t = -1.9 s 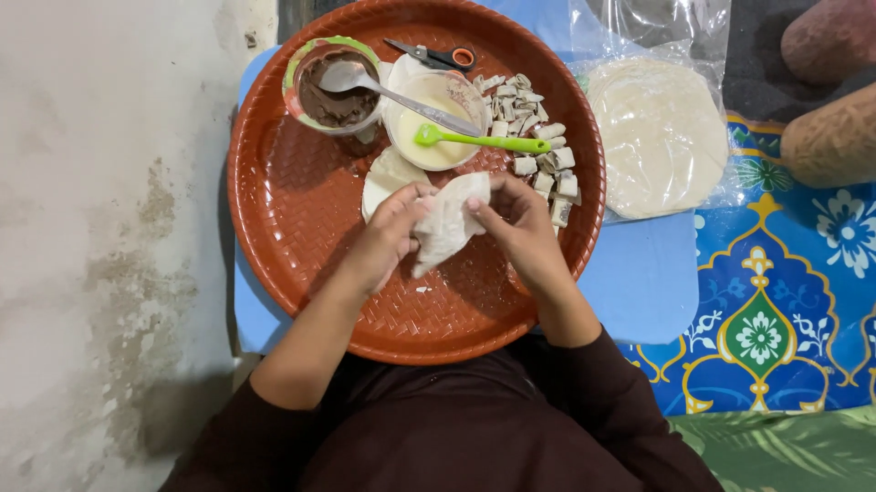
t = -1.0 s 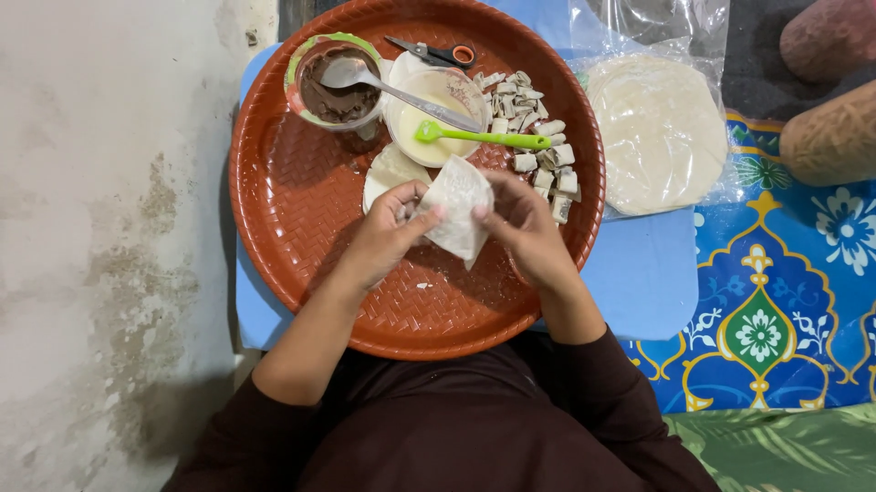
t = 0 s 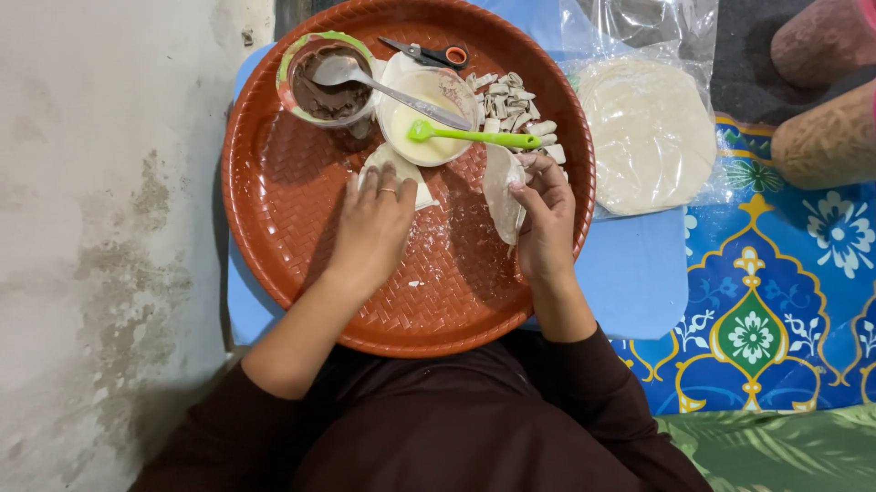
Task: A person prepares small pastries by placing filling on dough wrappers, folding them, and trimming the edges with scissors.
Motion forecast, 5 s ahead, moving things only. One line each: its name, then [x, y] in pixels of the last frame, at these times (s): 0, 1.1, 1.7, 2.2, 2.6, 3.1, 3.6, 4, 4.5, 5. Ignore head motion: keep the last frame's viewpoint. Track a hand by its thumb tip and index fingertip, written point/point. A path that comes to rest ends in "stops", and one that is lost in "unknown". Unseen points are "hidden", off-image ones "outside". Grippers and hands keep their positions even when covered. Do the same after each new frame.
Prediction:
thin white dough wrapper: [502, 191] [453, 251] [449, 252] [449, 257] [443, 256] [442, 256] [426, 230] [435, 234] [437, 227] [444, 230]
stack of quarter-circle dough wrappers: [394, 179] [331, 212] stops
green silicone brush: [474, 135] [474, 135] [474, 135] [474, 135] [474, 135] [474, 135] [474, 135] [486, 129] stops
left hand: [398, 220]/[407, 183] [436, 242]/[425, 177] [421, 223]/[444, 226] [431, 230]/[451, 230] [434, 243]/[445, 237] [435, 241]/[446, 236] [408, 213]/[419, 209] [419, 220]/[431, 214] [426, 225]/[431, 201] [423, 237]/[431, 205]
right hand: [517, 184]/[523, 160] [464, 240]/[451, 219] [460, 222]/[464, 186] [460, 222]/[465, 181] [454, 226]/[465, 184] [457, 220]/[466, 191] [493, 185]/[489, 173] [503, 135]/[500, 113] [503, 129]/[512, 96] [454, 125]/[477, 73]

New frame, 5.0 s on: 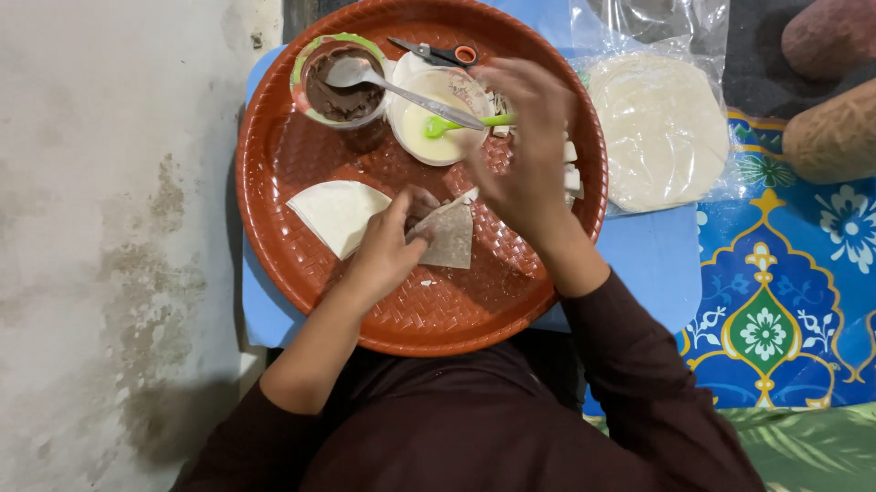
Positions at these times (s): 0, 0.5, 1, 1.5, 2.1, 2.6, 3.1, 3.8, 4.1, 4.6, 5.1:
thin white dough wrapper: [446, 231] [438, 228] [430, 221] [430, 219] [430, 231] [435, 216] stops
metal spoon: [401, 93] [392, 65] [400, 79] [407, 84] [478, 66] [540, 157] [524, 205] [519, 216] [525, 215] [540, 215] [541, 217]
left hand: [426, 238]/[434, 207] [416, 231]/[428, 200] [417, 221]/[364, 145] [418, 222]/[365, 142] [431, 245]/[422, 204] [417, 216]/[420, 194] [407, 198]/[413, 187] [421, 212]/[420, 189] [422, 214]/[419, 187] [420, 215]/[417, 187] [418, 215]/[423, 194]
right hand: [455, 126]/[477, 74] [391, 82]/[383, 69] [392, 93]/[387, 84] [407, 97]/[406, 96] [536, 52]/[502, 50] [623, 150]/[590, 153] [594, 195]/[576, 204] [581, 198]/[570, 205] [588, 198]/[578, 204] [607, 202]/[595, 207] [613, 208]/[600, 213]

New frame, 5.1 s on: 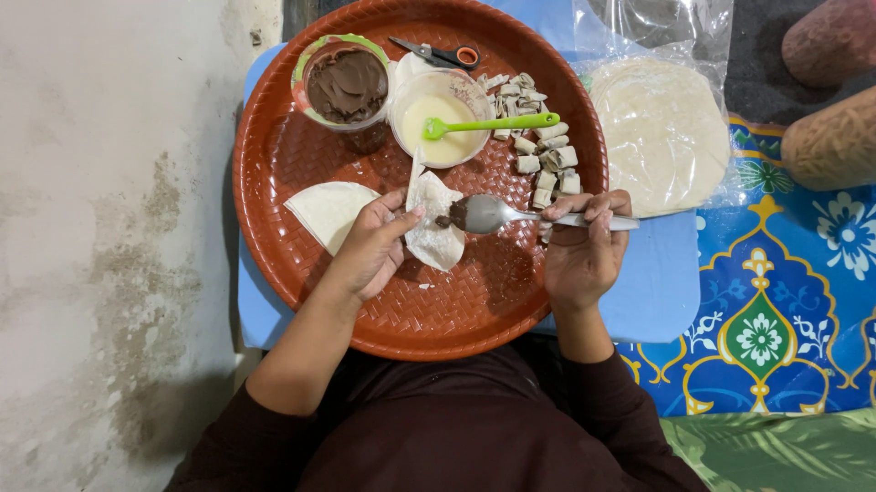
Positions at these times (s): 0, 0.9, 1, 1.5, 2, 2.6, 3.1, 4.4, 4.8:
metal spoon: [542, 217] [499, 130] [459, 97] [402, 78] [408, 88] stops
right hand: [615, 210]/[602, 214] [572, 131]/[532, 132] [522, 95]/[483, 90] [429, 88]/[410, 88] [515, 187]/[529, 147] [473, 215]/[483, 191] [479, 211]/[485, 193] [488, 230]/[469, 203] [461, 242]/[456, 229]

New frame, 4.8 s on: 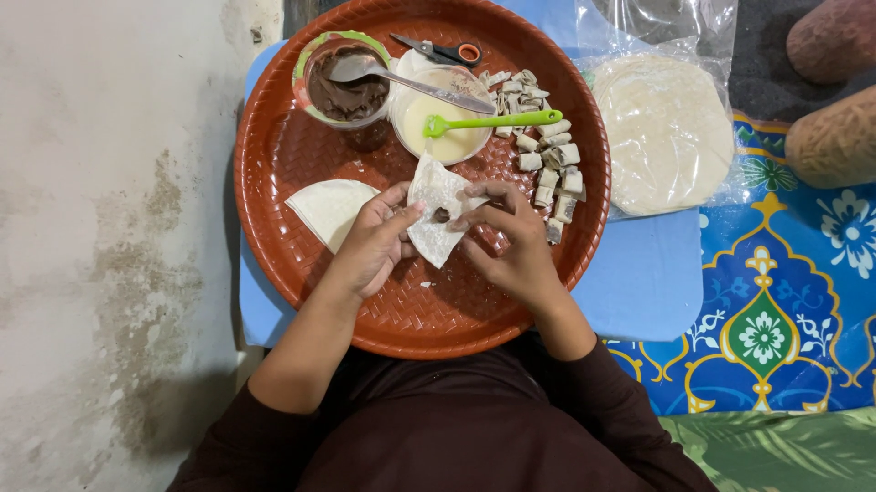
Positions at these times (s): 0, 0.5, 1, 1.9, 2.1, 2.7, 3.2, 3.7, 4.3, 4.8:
thin white dough wrapper: [439, 212] [438, 209] [451, 210] [456, 201] [459, 200] [457, 202] [458, 206] [459, 206] [456, 205] [449, 215]
left hand: [418, 206]/[427, 189] [412, 206]/[426, 192] [420, 216]/[438, 200] [439, 223]/[442, 197] [447, 221]/[450, 201] [446, 223]/[441, 197] [452, 228]/[450, 205] [452, 228]/[450, 206] [445, 222]/[444, 200] [439, 219]/[432, 190]
right hand: [462, 240]/[457, 227] [454, 235]/[451, 225] [458, 220]/[470, 215] [453, 235]/[506, 165] [457, 228]/[508, 160] [455, 228]/[499, 159] [447, 235]/[499, 160] [449, 235]/[498, 160] [455, 228]/[496, 164] [478, 220]/[476, 196]

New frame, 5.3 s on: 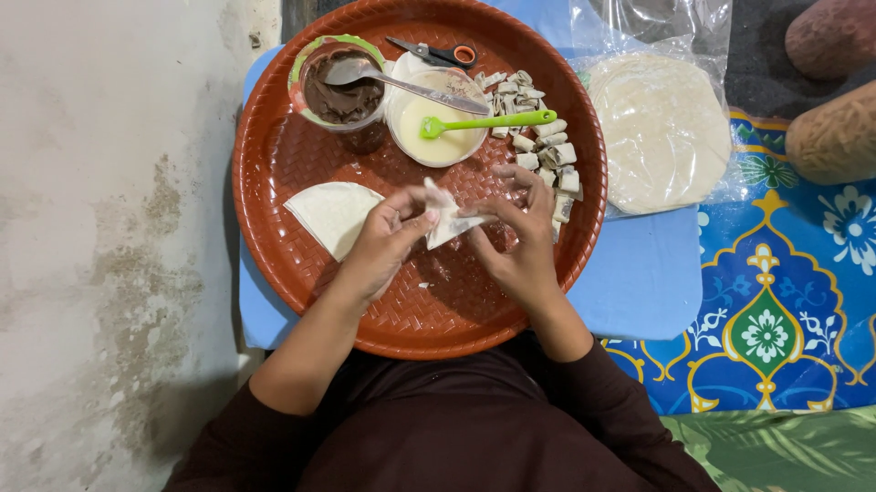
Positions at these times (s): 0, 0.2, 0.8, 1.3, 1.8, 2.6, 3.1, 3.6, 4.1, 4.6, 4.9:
thin white dough wrapper: [449, 219] [455, 223] [467, 229] [458, 225] [444, 212] [444, 212] [448, 211] [446, 202] stops
left hand: [432, 217]/[436, 197] [428, 209]/[454, 217] [438, 231]/[453, 216] [438, 226]/[446, 218] [419, 206]/[435, 202] [426, 219]/[435, 216] [443, 228]/[450, 220] [428, 211]/[440, 207] [436, 218]/[441, 202] [437, 218]/[435, 192] [438, 220]/[432, 193]
right hand: [470, 222]/[462, 212] [469, 229]/[467, 217] [466, 227]/[476, 182] [463, 219]/[485, 184] [447, 230]/[444, 232] [454, 228]/[456, 222] [457, 227]/[459, 219] [474, 222]/[473, 189] [479, 219]/[490, 192] [459, 234]/[468, 208] [465, 225]/[469, 213]

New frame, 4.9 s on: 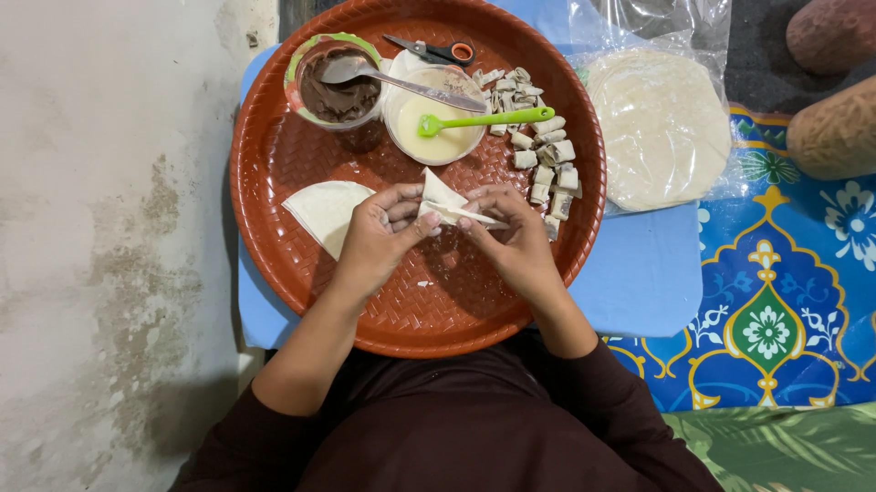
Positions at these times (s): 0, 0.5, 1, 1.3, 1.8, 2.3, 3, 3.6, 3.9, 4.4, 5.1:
thin white dough wrapper: [448, 202] [452, 211] [461, 224] [464, 225] [447, 230] [446, 229] [434, 218] [421, 227] [420, 229] [419, 227] [413, 216]
black and orange scissors: [431, 51] [431, 51] [431, 51] [431, 51] [431, 51] [431, 51] [431, 51] [431, 51] [426, 49] [438, 40] [493, 245]
left hand: [435, 218]/[428, 191] [434, 216]/[423, 188] [441, 229]/[435, 192] [444, 232]/[437, 189] [423, 208]/[442, 215] [424, 219]/[433, 202] [414, 215]/[417, 199] [410, 215]/[415, 193] [411, 212]/[421, 195] [408, 203]/[412, 197] [402, 195]/[405, 188]
right hand: [463, 223]/[466, 211] [480, 206]/[471, 203] [467, 222]/[478, 182] [463, 229]/[475, 178] [467, 239]/[452, 218] [487, 204]/[480, 170] [585, 17]/[594, 6] [459, 70]/[456, 48] [455, 70]/[446, 46] [469, 54]/[459, 38] [476, 289]/[473, 243]

